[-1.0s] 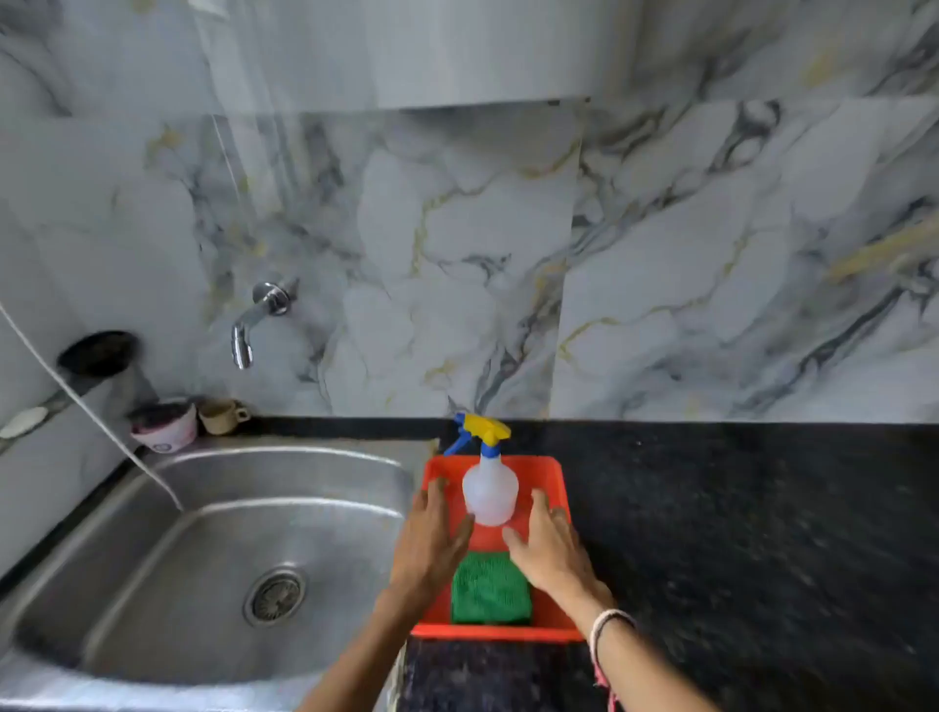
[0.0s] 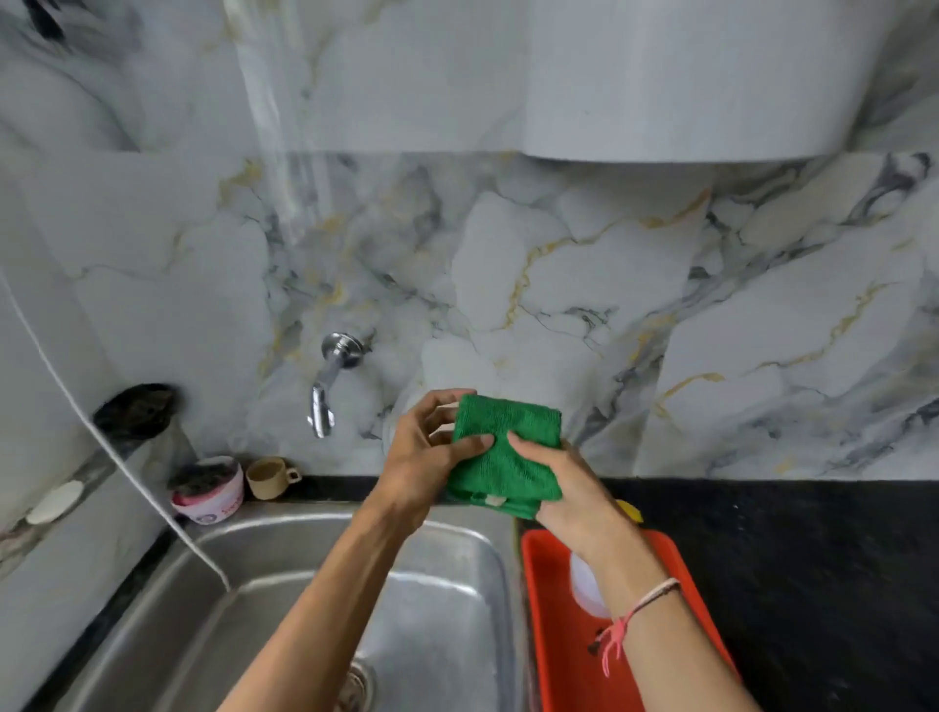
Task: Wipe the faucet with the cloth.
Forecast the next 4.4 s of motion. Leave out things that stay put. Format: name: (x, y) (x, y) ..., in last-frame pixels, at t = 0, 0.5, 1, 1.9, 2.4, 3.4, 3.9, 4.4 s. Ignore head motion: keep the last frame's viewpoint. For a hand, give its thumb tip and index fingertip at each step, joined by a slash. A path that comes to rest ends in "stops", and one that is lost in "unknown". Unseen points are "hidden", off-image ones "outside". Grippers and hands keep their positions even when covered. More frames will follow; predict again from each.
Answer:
green cloth: (506, 452) (326, 349) (353, 371) (304, 352) (312, 370) (308, 420) (282, 355) (325, 462)
left hand: (493, 443)/(479, 400) (254, 299)/(242, 269) (296, 267)/(278, 225) (296, 270)/(278, 226) (296, 269)/(278, 227) (295, 270)/(277, 226) (293, 270)/(276, 227) (294, 292)/(284, 266)
right hand: (500, 439)/(493, 428) (367, 381)/(323, 333) (375, 394)/(359, 353) (287, 368)/(314, 342) (296, 396)/(314, 350) (313, 387)/(299, 405) (275, 367)/(302, 345) (320, 496)/(317, 451)

